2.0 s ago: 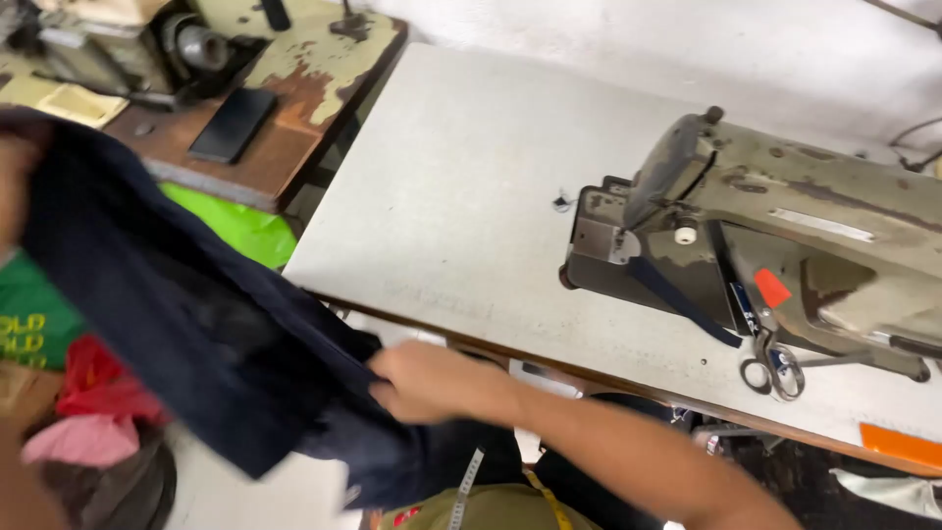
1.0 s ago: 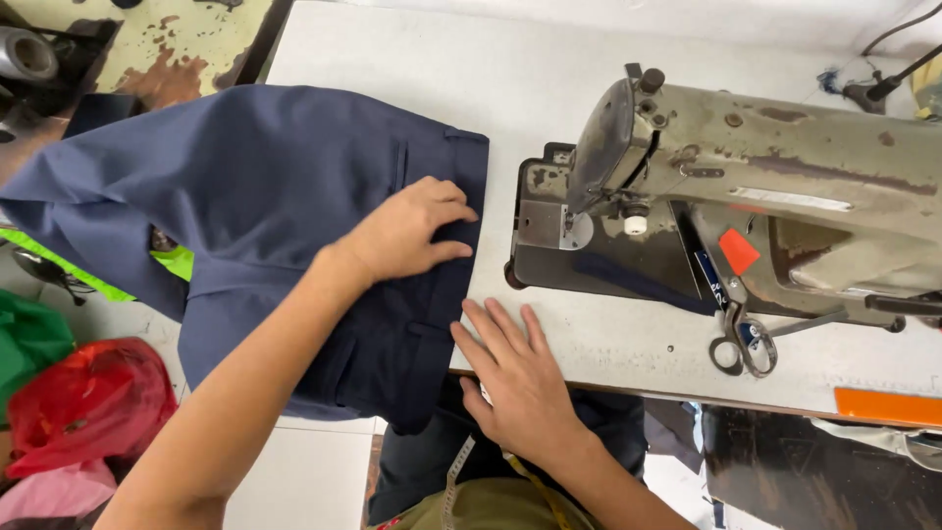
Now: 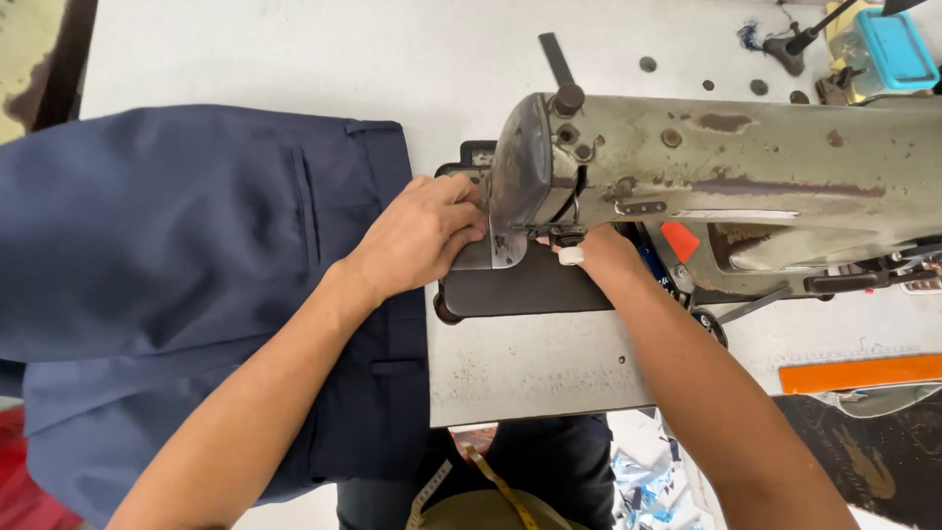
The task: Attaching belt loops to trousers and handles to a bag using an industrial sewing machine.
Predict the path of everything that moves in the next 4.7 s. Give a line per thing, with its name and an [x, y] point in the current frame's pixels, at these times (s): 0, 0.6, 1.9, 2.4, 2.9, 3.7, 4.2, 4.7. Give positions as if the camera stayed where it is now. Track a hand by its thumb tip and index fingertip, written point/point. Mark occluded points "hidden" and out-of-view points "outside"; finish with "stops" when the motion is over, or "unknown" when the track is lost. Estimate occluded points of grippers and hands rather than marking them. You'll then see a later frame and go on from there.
navy blue trousers: [213, 302] [213, 302] [213, 302] [282, 306] [284, 323] [293, 333] [314, 296] [342, 278]
narrow navy fabric strip: [649, 259] hidden [639, 277] stops
left hand: [483, 231]/[472, 232] [491, 253]/[476, 260] [455, 183]/[471, 179] [517, 115]/[545, 108] [493, 307]/[479, 244] [228, 444]/[265, 359] [135, 220]/[142, 181] [496, 414]/[503, 359]
right hand: [583, 250]/[592, 248] [608, 265]/[624, 279] [422, 422]/[415, 373] [499, 418]/[501, 382] [499, 427]/[499, 383] [577, 433]/[530, 413] [540, 487]/[484, 455] [641, 380]/[644, 353]

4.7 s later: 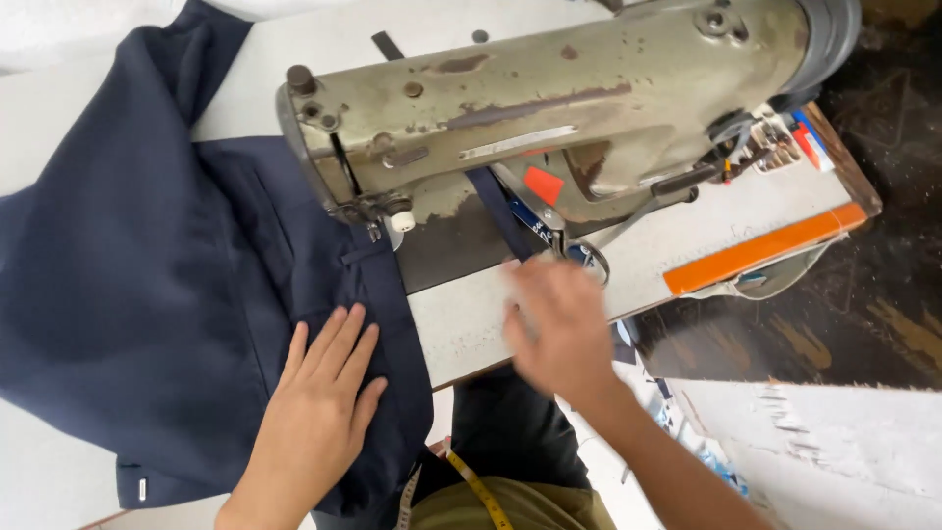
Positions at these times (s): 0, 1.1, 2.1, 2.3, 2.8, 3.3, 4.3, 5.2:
navy blue trousers: [191, 294] [170, 311] [203, 330] [211, 324] [163, 288] [145, 313] stops
narrow navy fabric strip: [500, 213] [500, 213] [500, 213] [500, 213] [500, 213] [500, 213] [379, 310] [403, 313]
left hand: [384, 381]/[378, 329] [354, 357]/[336, 321] [276, 273]/[273, 262] [278, 279]/[295, 258] [354, 255]/[340, 208] [335, 289]/[310, 223] [342, 336]/[358, 324] [376, 331]/[385, 316]
right hand: [506, 311]/[500, 286] [401, 391]/[372, 354] [321, 388]/[317, 319] [320, 395]/[316, 324] [322, 404]/[307, 332] [355, 404]/[328, 343] [417, 312]/[406, 297] [413, 316]/[405, 318]

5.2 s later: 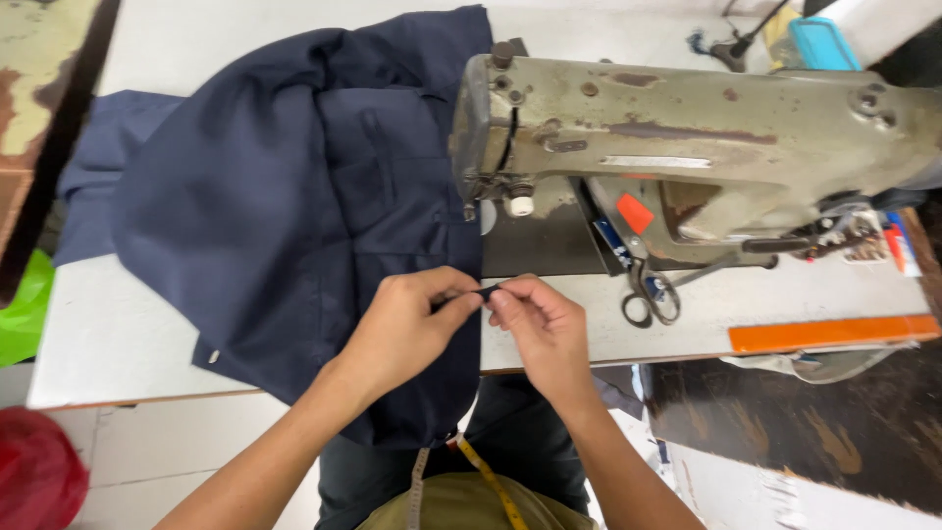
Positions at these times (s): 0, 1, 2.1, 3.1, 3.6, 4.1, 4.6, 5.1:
narrow navy fabric strip: [487, 293] [536, 301] [330, 249] [439, 254] [477, 255] [423, 249] [445, 247] [451, 241]
metal tailor's scissors: [637, 261] [559, 384] [660, 264] stops
left hand: [473, 298]/[482, 288] [530, 302]/[531, 320] [314, 250]/[335, 265] [431, 252]/[427, 246] [467, 259]/[473, 249] [388, 252]/[389, 250] [432, 247]/[433, 248] [441, 234]/[452, 233]
right hand: [505, 296]/[496, 295] [537, 445]/[555, 451] [671, 310]/[690, 315] [504, 205]/[524, 220] [506, 261]/[499, 238] [481, 277]/[463, 248] [475, 275]/[462, 248] [468, 253]/[467, 240]

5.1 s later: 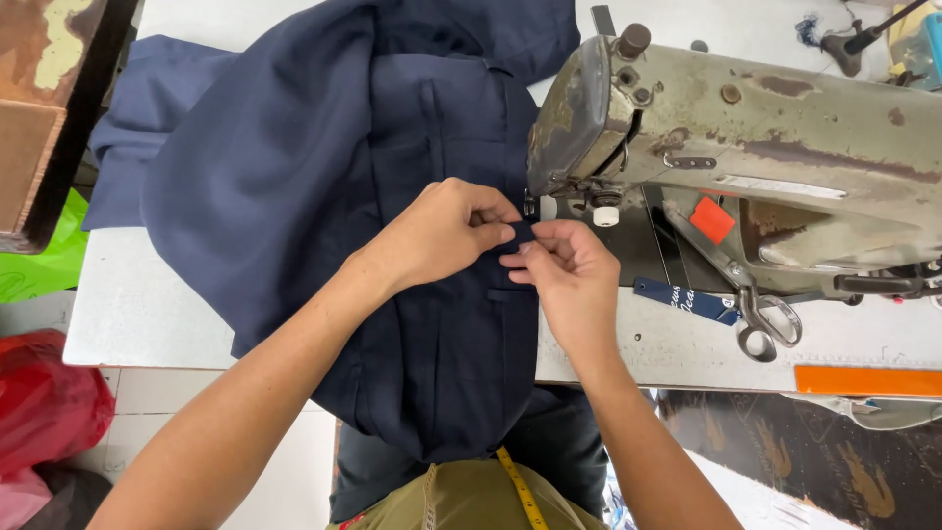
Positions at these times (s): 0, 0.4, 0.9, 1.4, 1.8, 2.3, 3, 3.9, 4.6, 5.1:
narrow navy fabric strip: [515, 236] [512, 239] [517, 241] [514, 235] [474, 238] [453, 239] [491, 254] [495, 243] [506, 256] [539, 252]
left hand: [505, 227]/[516, 225] [501, 239]/[507, 226] [502, 244]/[502, 226] [496, 235]/[500, 225] [440, 224]/[452, 224] [409, 232]/[418, 232] [484, 250]/[498, 250] [486, 238]/[501, 237] [501, 251]/[507, 250] [536, 248]/[555, 249]
right hand: [529, 248]/[529, 233] [532, 255]/[530, 239] [536, 250]/[531, 235] [533, 247]/[533, 232] [512, 257]/[511, 233] [490, 286]/[493, 253] [492, 300]/[500, 263] [494, 301]/[500, 263] [507, 292]/[510, 262] [546, 262]/[544, 242]

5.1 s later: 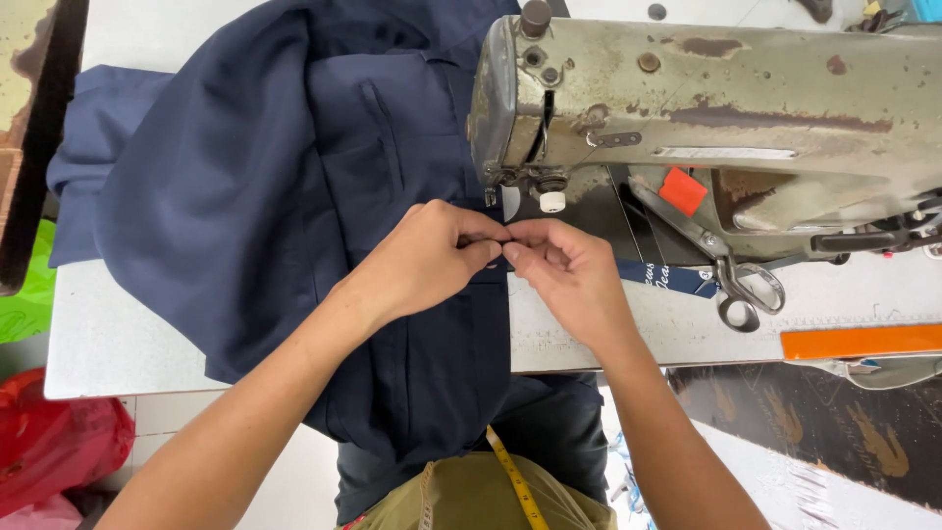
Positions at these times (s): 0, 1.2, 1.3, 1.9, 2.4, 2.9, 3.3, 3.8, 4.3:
narrow navy fabric strip: [500, 244] [540, 384] [539, 383] [475, 281] [482, 251] [464, 245] [450, 249] [471, 248] [454, 259]
left hand: [493, 242]/[515, 240] [464, 307]/[481, 307] [463, 307]/[480, 304] [461, 250]/[480, 270] [465, 248]/[472, 246] [427, 241]/[438, 239] [404, 242]/[417, 246] [437, 245]/[434, 245] [388, 252]/[399, 255]
right hand: [510, 253]/[507, 233] [520, 372]/[482, 367] [508, 368]/[489, 367] [508, 285]/[501, 274] [545, 249]/[535, 231] [500, 280]/[489, 247] [503, 282]/[491, 250] [502, 279]/[490, 249] [516, 283]/[498, 241]

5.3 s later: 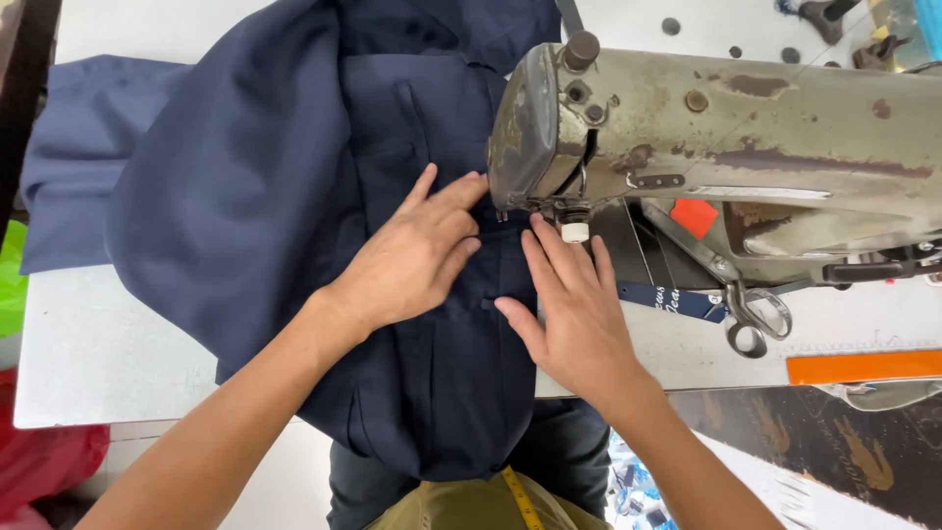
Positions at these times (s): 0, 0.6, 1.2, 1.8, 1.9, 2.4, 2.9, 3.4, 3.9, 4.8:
narrow navy fabric strip: [502, 236] [491, 252] [486, 253] [469, 257] [457, 256] [485, 249] [486, 250] [483, 248] [488, 250] [500, 222]
left hand: [477, 242]/[470, 237] [463, 256]/[461, 255] [460, 251]/[460, 252] [435, 252]/[435, 245] [418, 252]/[418, 245] [465, 248]/[467, 249] [466, 251]/[465, 255] [467, 252]/[467, 254] [467, 284]/[487, 253] [480, 257]/[494, 226]
right hand: [500, 298]/[530, 230] [507, 312]/[508, 262] [507, 310]/[505, 263] [507, 307]/[487, 263] [507, 307]/[487, 263] [511, 304]/[505, 260] [510, 302]/[510, 261] [509, 302]/[503, 258] [510, 300]/[494, 257] [524, 272]/[519, 220]

